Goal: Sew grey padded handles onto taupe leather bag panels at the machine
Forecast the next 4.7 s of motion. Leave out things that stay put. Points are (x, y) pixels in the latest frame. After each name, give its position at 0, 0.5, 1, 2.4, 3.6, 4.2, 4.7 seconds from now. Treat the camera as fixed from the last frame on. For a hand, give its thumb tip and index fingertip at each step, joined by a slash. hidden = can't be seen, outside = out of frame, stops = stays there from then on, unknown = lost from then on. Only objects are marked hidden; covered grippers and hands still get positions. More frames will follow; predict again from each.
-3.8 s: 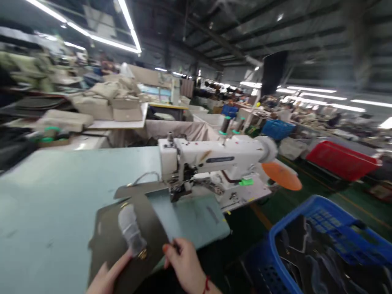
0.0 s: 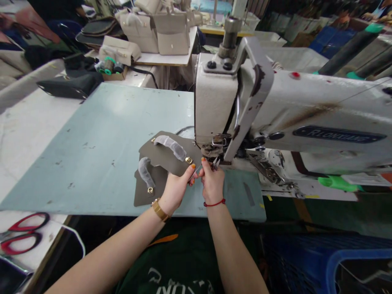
taupe leather panel with grey handle: (168, 154) (171, 172) (175, 170) (175, 170) (164, 162) (169, 161) (168, 162)
taupe leather panel with grey handle: (185, 136) (185, 136) (183, 142) (214, 40) hidden hidden hidden
small dark thread snips: (214, 165) (221, 169) (239, 204) (231, 191) (214, 171) (214, 178) (215, 177)
left hand: (194, 166)/(194, 174) (209, 182)/(213, 194) (187, 132)/(186, 125) (162, 159)/(172, 161) (199, 167)/(199, 156) (197, 165)/(198, 157) (198, 164)/(199, 157)
right hand: (203, 159)/(203, 172) (210, 166)/(215, 181) (233, 197)/(232, 197) (225, 183)/(222, 190) (206, 165)/(204, 174) (206, 173)/(200, 180) (206, 172)/(199, 181)

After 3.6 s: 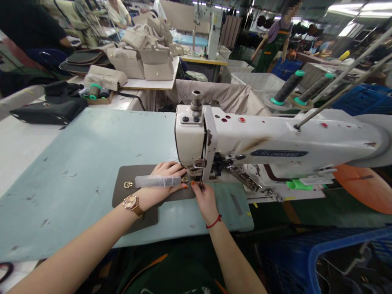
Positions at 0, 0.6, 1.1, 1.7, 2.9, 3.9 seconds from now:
taupe leather panel with grey handle: (153, 184) (158, 182) (157, 183) (155, 181) (154, 173) (157, 176)
left hand: (187, 185)/(186, 174) (184, 183)/(186, 175) (185, 182)/(186, 175) (185, 181)/(186, 176) (176, 177)/(174, 176) (188, 175)/(184, 187)
right hand: (193, 182)/(192, 190) (194, 190)/(189, 197) (194, 189)/(188, 198) (194, 189)/(192, 204) (193, 175)/(192, 189) (194, 177)/(190, 187)

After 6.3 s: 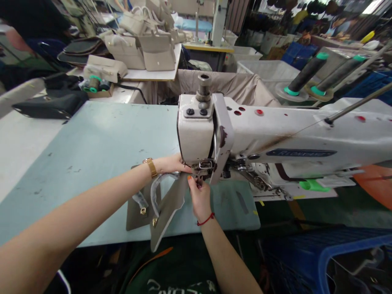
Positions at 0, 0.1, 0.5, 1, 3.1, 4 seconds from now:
taupe leather panel with grey handle: (170, 208) (174, 212) (196, 213) (194, 217) (184, 187) (176, 180)
small dark thread snips: (199, 183) (201, 182) (205, 191) (210, 203) hidden hidden
left hand: (192, 166)/(188, 162) (193, 172)/(190, 167) (193, 169)/(196, 168) (189, 191)/(194, 189) (188, 168)/(193, 168) (192, 167)/(195, 160)
right hand: (190, 177)/(192, 188) (192, 178)/(193, 188) (197, 179)/(202, 186) (199, 200)/(200, 209) (199, 175)/(198, 184) (199, 175)/(192, 179)

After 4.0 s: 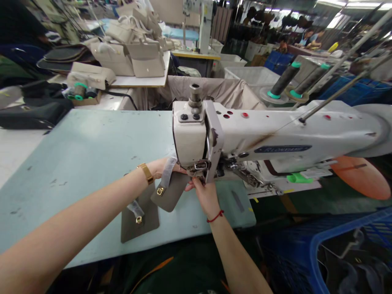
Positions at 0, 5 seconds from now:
taupe leather panel with grey handle: (173, 184) (171, 175)

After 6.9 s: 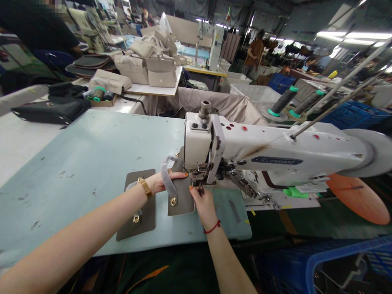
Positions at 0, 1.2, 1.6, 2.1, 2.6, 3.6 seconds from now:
small dark thread snips: (200, 190) (211, 188) (212, 185) (214, 185) (213, 185) hidden
left hand: (186, 176)/(190, 174) (190, 180)/(189, 179) stops
right hand: (191, 188)/(193, 197) (201, 187)/(203, 197) (203, 185)/(206, 195) (204, 184)/(207, 193) (201, 186)/(202, 192) (201, 184)/(201, 188)

